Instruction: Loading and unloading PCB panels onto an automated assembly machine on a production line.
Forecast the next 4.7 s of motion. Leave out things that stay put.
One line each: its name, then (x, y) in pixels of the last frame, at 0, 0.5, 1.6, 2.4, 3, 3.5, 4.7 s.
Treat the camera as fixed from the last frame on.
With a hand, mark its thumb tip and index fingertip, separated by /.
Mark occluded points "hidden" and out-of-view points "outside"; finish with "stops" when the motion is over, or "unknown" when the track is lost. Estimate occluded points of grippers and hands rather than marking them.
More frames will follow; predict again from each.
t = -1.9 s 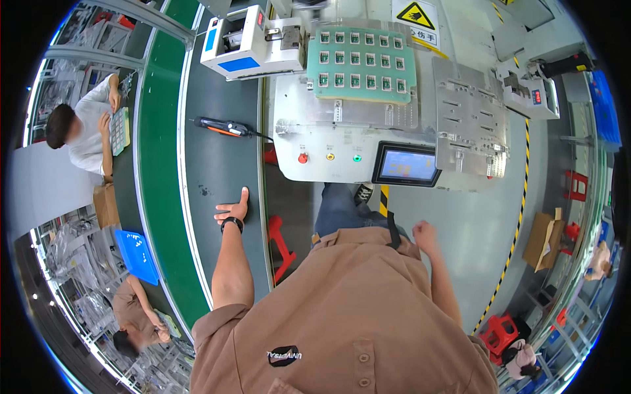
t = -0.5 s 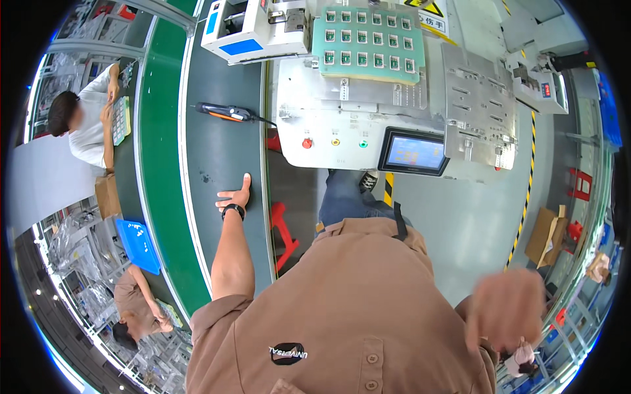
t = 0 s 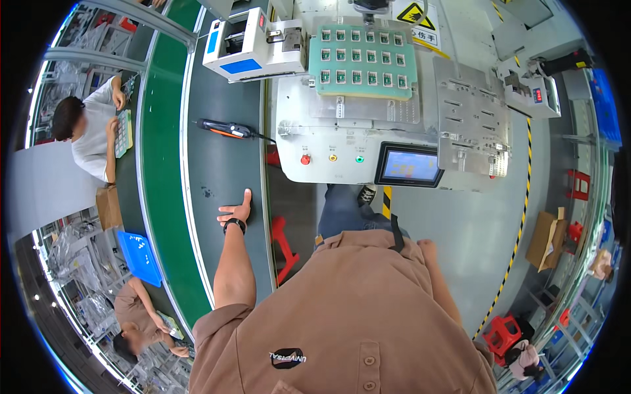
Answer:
right hand: (418, 242)/(417, 243) (414, 240)/(414, 242) (415, 236)/(416, 237) (408, 247)/(409, 249) (405, 251)/(404, 253) stops

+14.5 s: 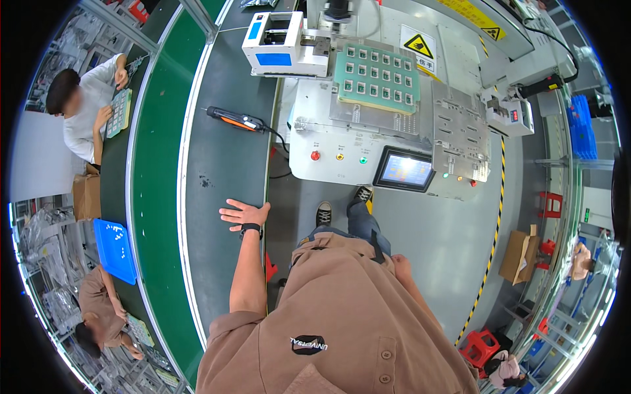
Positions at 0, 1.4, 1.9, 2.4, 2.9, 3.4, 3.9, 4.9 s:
green PCB fixture tray: (377, 76) (377, 76) (377, 76) (377, 76) (377, 76) (375, 105) (372, 108) (172, 267)

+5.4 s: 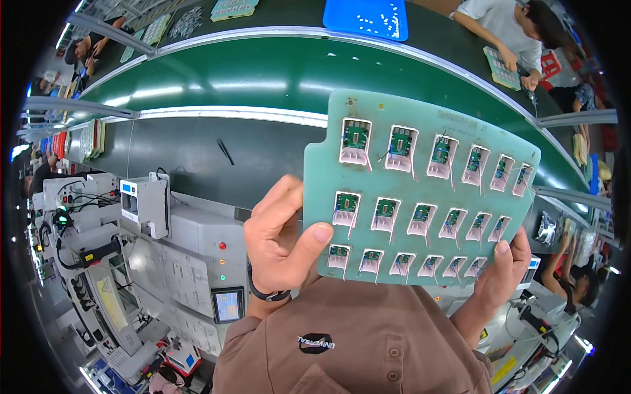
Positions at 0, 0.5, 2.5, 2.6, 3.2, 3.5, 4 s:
green PCB fixture tray: (419, 195) (437, 217) (480, 326) (480, 326) (481, 325) (478, 323) (476, 319)
left hand: (332, 228)/(324, 186) (354, 247)/(344, 195) (443, 351)/(441, 322) (442, 351)/(440, 322) (444, 353)/(442, 323) (443, 355)/(444, 327) (446, 360)/(449, 334)
right hand: (503, 243)/(502, 219) (513, 272)/(514, 248) (502, 348)/(507, 339) (502, 348)/(507, 339) (502, 348)/(506, 338) (503, 345)/(507, 334) (506, 342)/(509, 328)

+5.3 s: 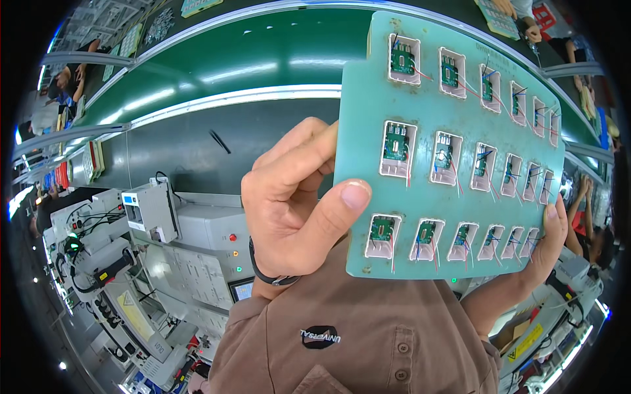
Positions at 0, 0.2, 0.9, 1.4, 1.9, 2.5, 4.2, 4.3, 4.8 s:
green PCB fixture tray: (458, 158) (458, 157) (461, 158) (462, 155) (469, 152) (462, 163) (464, 121) (466, 121) (462, 126)
left hand: (366, 191)/(361, 125) (367, 191)/(363, 125) (351, 181)/(346, 126) (362, 175)/(360, 121) (379, 166)/(380, 116) (362, 143)/(374, 115) (317, 135)/(323, 72) (313, 137)/(317, 70) (290, 132)/(304, 84)
right hand: (551, 206)/(539, 182) (552, 204)/(540, 179) (550, 208)/(544, 186) (554, 200)/(539, 177) (559, 206)/(550, 179) (569, 242)/(576, 191) (576, 183)/(568, 156) (577, 186)/(569, 155) (578, 200)/(569, 166)

